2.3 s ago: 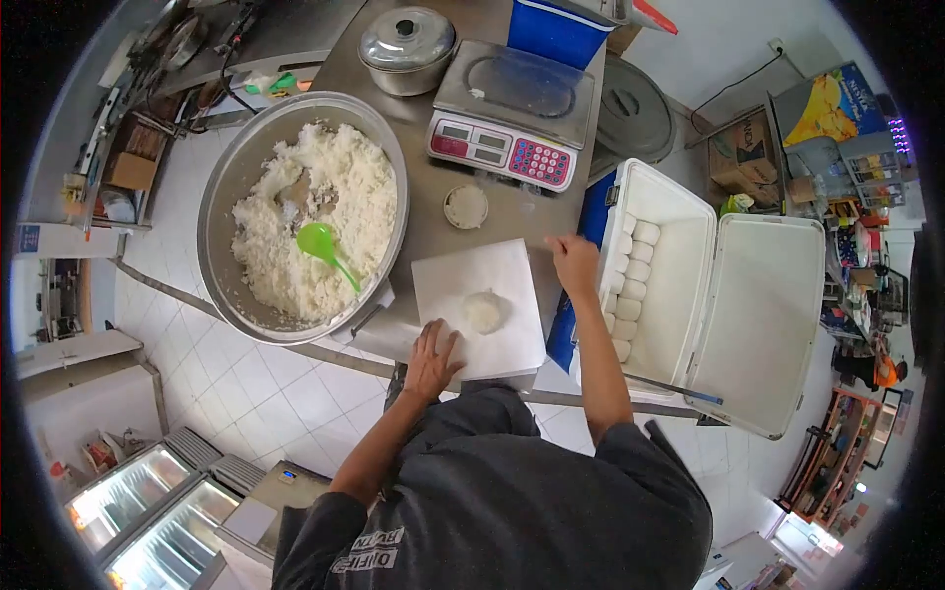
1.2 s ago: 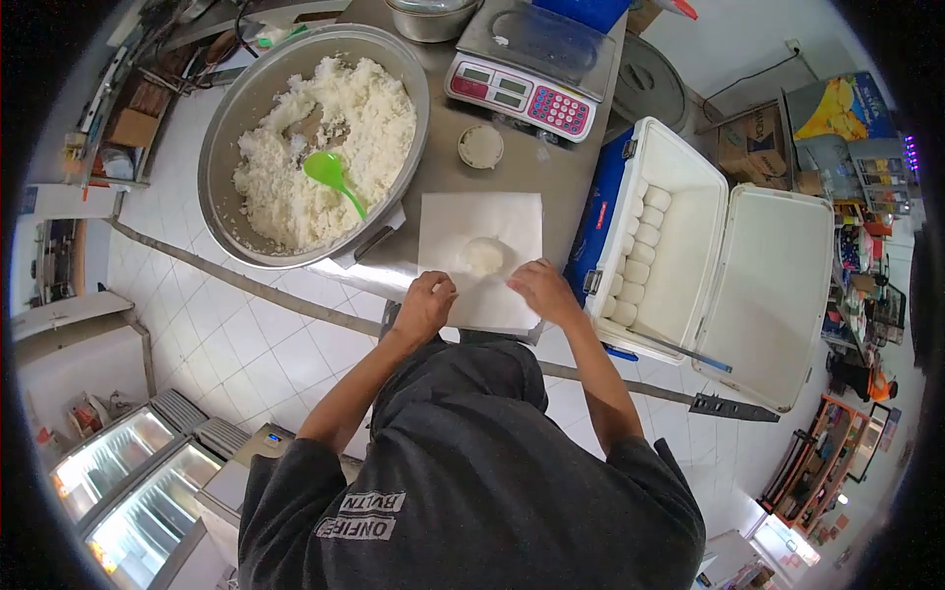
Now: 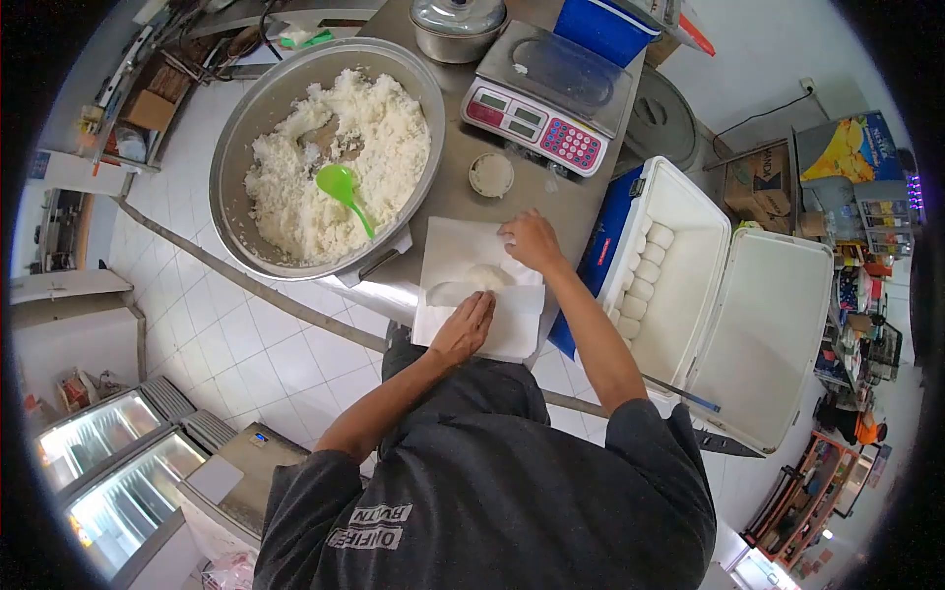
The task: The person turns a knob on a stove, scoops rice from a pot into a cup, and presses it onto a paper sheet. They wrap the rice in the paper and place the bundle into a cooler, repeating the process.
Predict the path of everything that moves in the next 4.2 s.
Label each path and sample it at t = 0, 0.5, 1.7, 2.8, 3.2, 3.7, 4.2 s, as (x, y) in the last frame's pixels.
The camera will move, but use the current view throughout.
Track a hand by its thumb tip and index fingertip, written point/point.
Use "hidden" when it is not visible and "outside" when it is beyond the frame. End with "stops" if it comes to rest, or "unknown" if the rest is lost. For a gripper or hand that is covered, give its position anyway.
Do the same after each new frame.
white paper wrapping sheet: (483, 267) (483, 269) (488, 284) (490, 280) (489, 274) (572, 317) (636, 278)
molded rice portion: (484, 282) (485, 281) (485, 284) (485, 282) (488, 277) (562, 317) (621, 277)
left hand: (483, 319)/(490, 296) (480, 317)/(489, 293) (461, 291)/(469, 281) (472, 293)/(472, 259) (478, 289)/(482, 267) (585, 294)/(587, 307) (607, 262)/(601, 265)
right hand: (507, 238)/(506, 227) (510, 241)/(508, 237) (511, 306)/(517, 292) (476, 298)/(511, 275) (478, 270)/(513, 269) (562, 328)/(607, 313) (638, 287)/(647, 269)

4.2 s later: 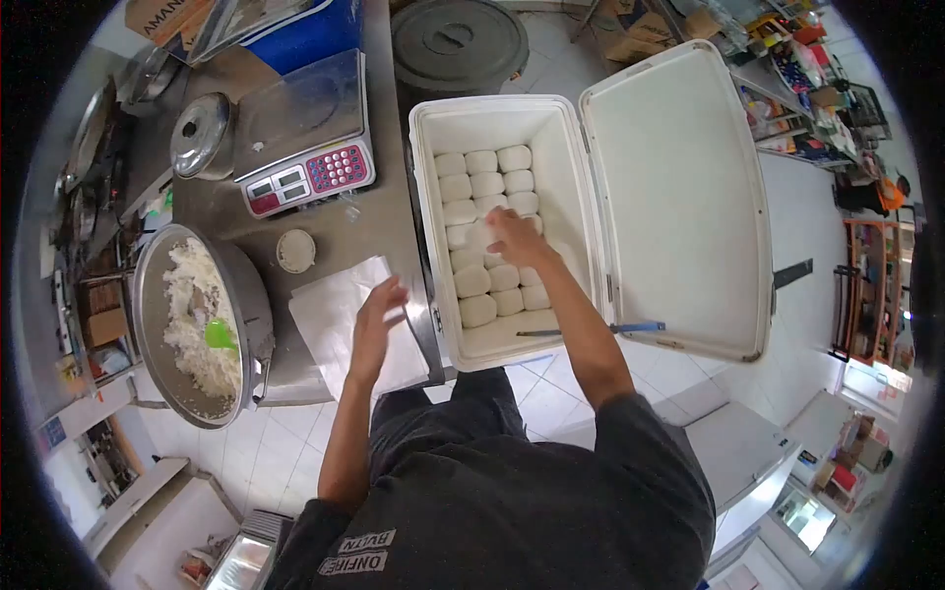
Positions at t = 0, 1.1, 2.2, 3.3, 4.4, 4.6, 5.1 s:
green plastic rice scoop: (220, 335) (220, 335) (220, 335) (220, 335) (177, 286) (184, 310) (193, 327)
small white cup: (295, 251) (295, 251) (339, 333) (267, 436) (187, 418) (182, 416) (180, 424)
left hand: (380, 286)/(399, 277) (340, 350)/(329, 336) (338, 343)/(316, 323) (243, 444)/(256, 430) (168, 422)/(179, 408) (165, 421)/(176, 408) (164, 430)/(173, 417)
right hand: (494, 243)/(491, 219) (379, 230)/(403, 211) (391, 396)/(422, 365) (207, 388)/(201, 381) (178, 297)/(180, 290) (181, 321)/(181, 311) (187, 328)/(186, 320)

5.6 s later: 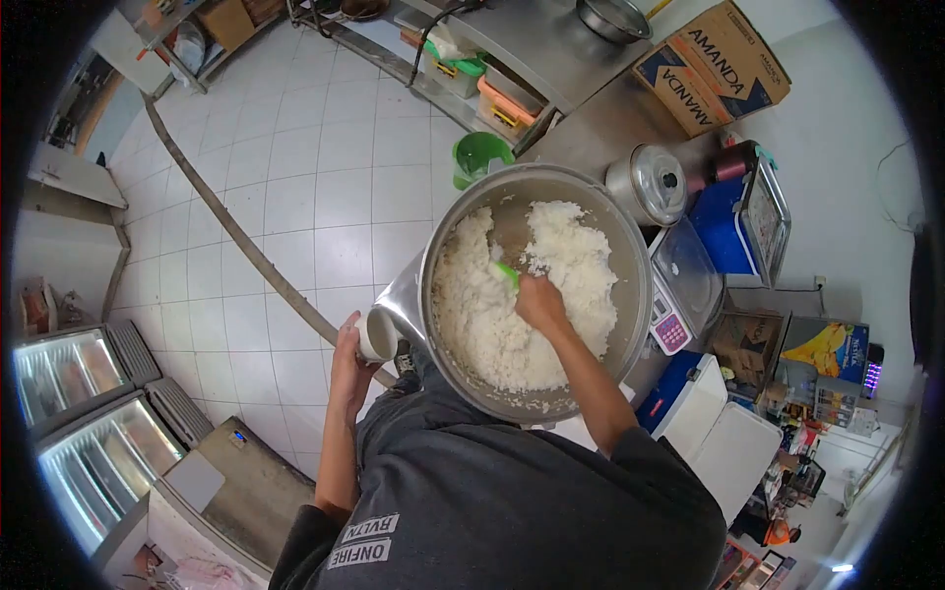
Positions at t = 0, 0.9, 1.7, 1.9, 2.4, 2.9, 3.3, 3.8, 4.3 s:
green plastic rice scoop: (506, 273) (483, 333) (514, 370) (549, 357) (527, 327) (496, 333) (478, 333) (518, 371) (519, 304)
small white cup: (375, 335) (382, 334) (408, 329) (459, 326) (524, 323) (486, 277) (467, 280) (465, 295) (508, 302)
molded rice portion: hidden hidden hidden hidden hidden (486, 277) (468, 281) (466, 295) hidden
left hand: (351, 325)/(361, 313) (353, 321)/(368, 307) (370, 309)/(395, 294) (443, 302)/(449, 290) (522, 288)/(536, 296) (469, 242)/(495, 245) (446, 244)/(476, 245) (446, 256)/(469, 259) (503, 268)/(514, 272)
right hand: (525, 288)/(523, 287) (510, 335)/(503, 332) (524, 365)/(516, 365) (560, 356)/(550, 355) (536, 366)/(544, 337) (511, 347)/(513, 344) (508, 346)/(504, 331) (539, 366)/(524, 361) (525, 346)/(536, 314)

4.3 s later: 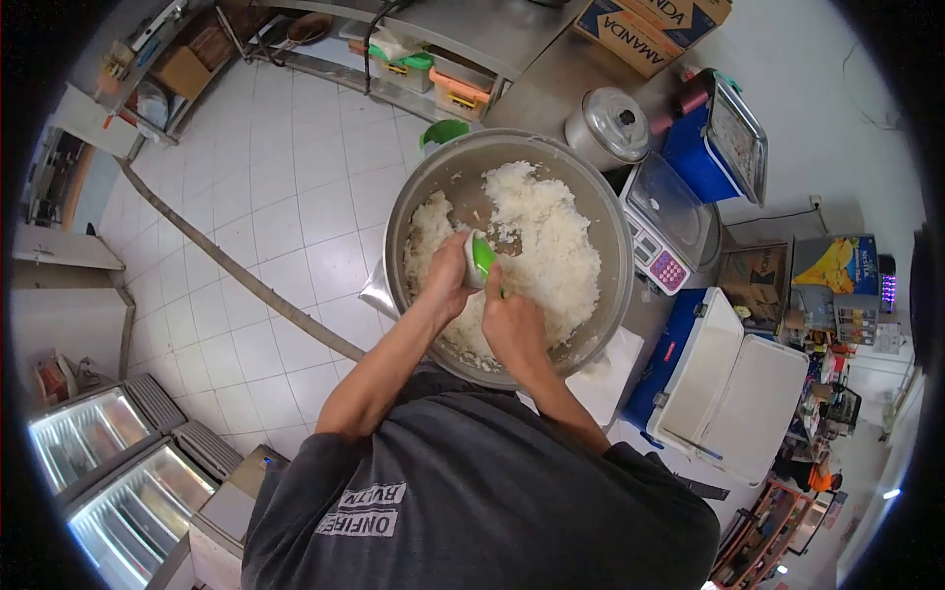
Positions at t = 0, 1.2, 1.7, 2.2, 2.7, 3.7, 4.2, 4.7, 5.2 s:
green plastic rice scoop: (483, 258) (485, 270) (495, 256) (516, 256) (527, 241) (524, 281) stops
small white cup: (474, 260) (482, 279) (481, 268) (474, 252) (466, 255) (521, 350) (644, 326) (631, 297) (631, 297)
molded rice portion: hidden hidden (481, 268) (476, 252) (467, 255) (520, 346) (645, 323) (632, 296) (632, 296)
left hand: (460, 227)/(475, 230) (470, 246)/(484, 247) (472, 236)/(492, 236) (448, 229)/(472, 224) (446, 229)/(467, 224) (497, 318)/(529, 313) (595, 424)/(591, 419) (572, 399)/(575, 389) (582, 404)/(586, 389)
right hand: (496, 297)/(501, 264) (493, 296)/(487, 280) (511, 275)/(505, 271) (529, 273)/(515, 278) (536, 267)/(527, 265) (499, 389)/(574, 314) (629, 327)/(670, 321) (617, 382)/(624, 371) (610, 394)/(609, 393)

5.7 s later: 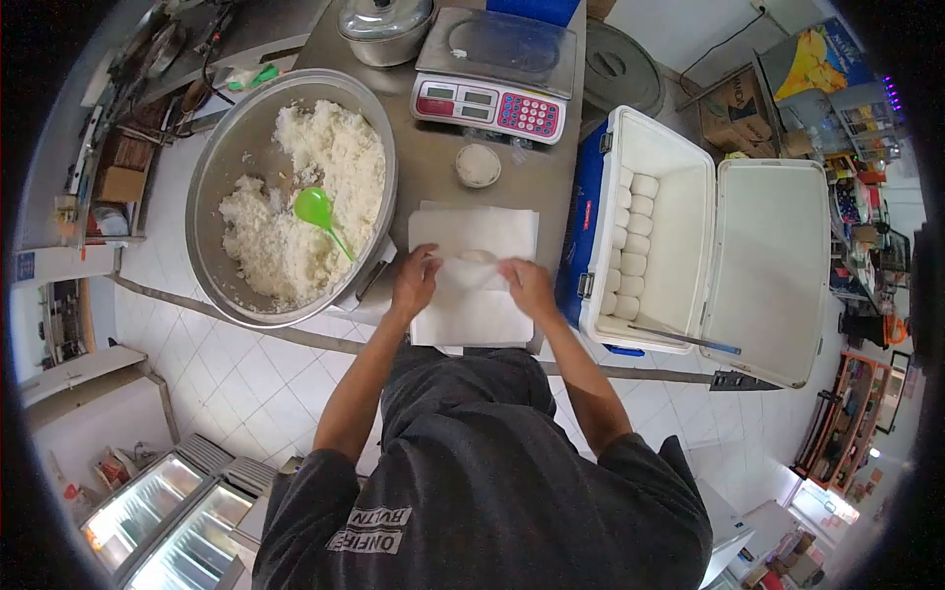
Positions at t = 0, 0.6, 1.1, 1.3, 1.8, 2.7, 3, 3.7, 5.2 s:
small white cup: (477, 165) (477, 165) (477, 165) (477, 165) (477, 165) (477, 165) (477, 165) (477, 165) (466, 231)
white paper wrapping sheet: (474, 257) (467, 248) (472, 276) (474, 275) (472, 272) (466, 265) (479, 275) (634, 217) hidden
molded rice portion: (474, 267) (469, 268) (470, 270) (470, 271) (472, 274) (470, 267) (483, 275) (618, 219) hidden
molded rice portion: (477, 164) (477, 164) (477, 164) (477, 164) (477, 164) (477, 164) (477, 164) (477, 164) (463, 227)
left hand: (437, 262)/(436, 248) (468, 293)/(473, 269) (465, 291)/(469, 276) (458, 303)/(465, 288) (442, 285)/(447, 265) (456, 281)/(449, 255) (465, 263)/(480, 264) (577, 253)/(563, 247) (429, 234)/(454, 240)
right hand: (501, 272)/(503, 263) (495, 240)/(500, 228) (482, 272)/(481, 261) (482, 289)/(480, 274) (503, 285)/(499, 273) (454, 269)/(486, 248) (471, 281)/(496, 259) (633, 222)/(640, 207) (443, 244)/(507, 195)

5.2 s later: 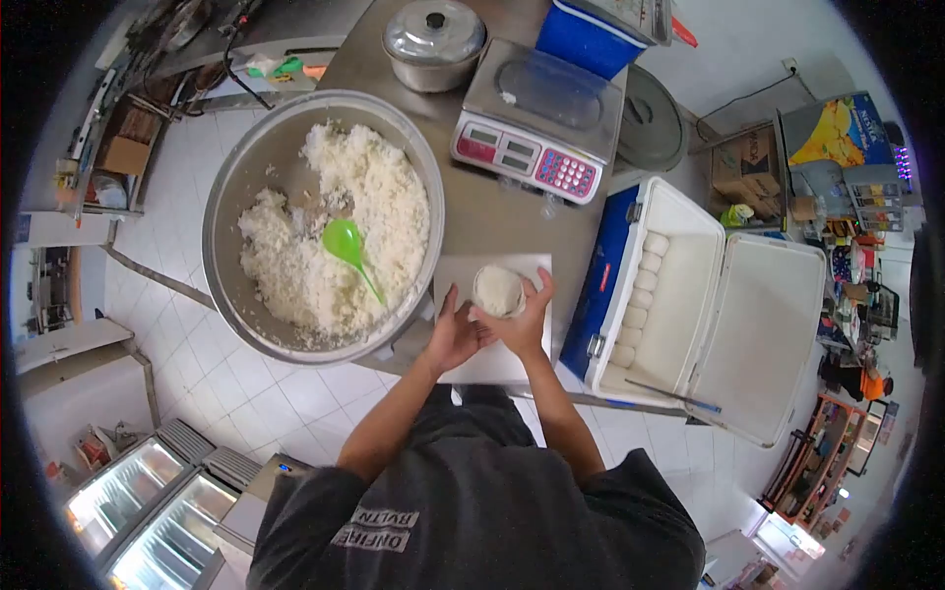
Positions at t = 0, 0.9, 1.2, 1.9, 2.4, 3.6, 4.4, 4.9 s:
green plastic rice scoop: (347, 245) (347, 245) (347, 245) (336, 229) (318, 139) (309, 206) (301, 213) (305, 229)
small white cup: (499, 292) (444, 381) (340, 409) (208, 330) (203, 288) (210, 276) stops
molded rice portion: (498, 289) (515, 342) hidden hidden hidden hidden hidden hidden
left hand: (464, 291)/(485, 295) (459, 383)/(439, 357) (329, 399)/(338, 389) (186, 325)/(197, 311) (203, 282)/(193, 269) (210, 274)/(205, 257) stops
right hand: (478, 304)/(542, 263) (547, 425)/(556, 416) (406, 352)/(408, 343) (349, 239)/(360, 230) (314, 150)/(323, 154) (312, 211)/(323, 210) (307, 213)/(310, 205) (308, 218)/(315, 211)

